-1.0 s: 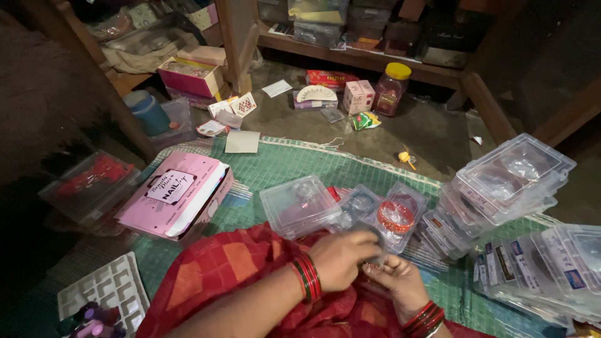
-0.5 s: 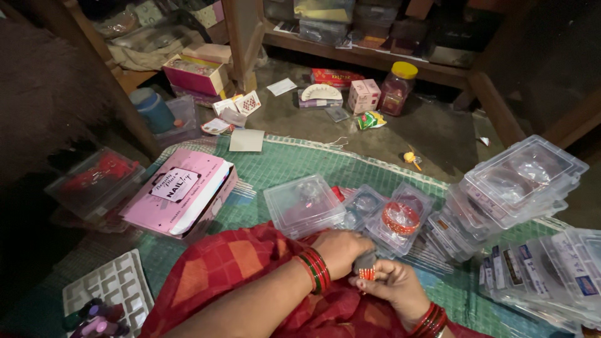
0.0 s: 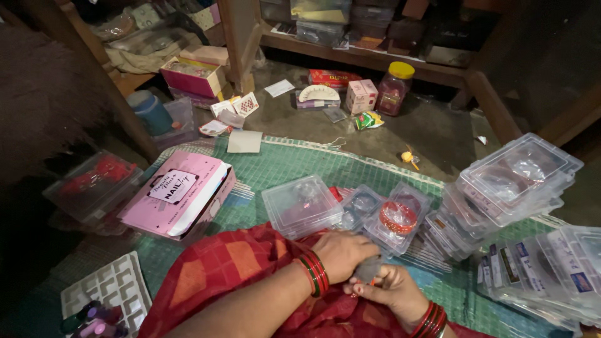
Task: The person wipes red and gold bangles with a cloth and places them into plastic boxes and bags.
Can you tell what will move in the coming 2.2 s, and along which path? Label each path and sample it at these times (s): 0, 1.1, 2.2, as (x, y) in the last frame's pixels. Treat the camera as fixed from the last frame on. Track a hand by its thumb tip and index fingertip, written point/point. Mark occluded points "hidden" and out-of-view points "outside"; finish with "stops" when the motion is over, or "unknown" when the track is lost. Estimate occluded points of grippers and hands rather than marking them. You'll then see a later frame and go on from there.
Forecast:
grey cloth: (368, 269) (365, 266) (349, 265)
left hand: (364, 262)/(374, 253) (353, 263)/(364, 259) (344, 263)/(354, 254)

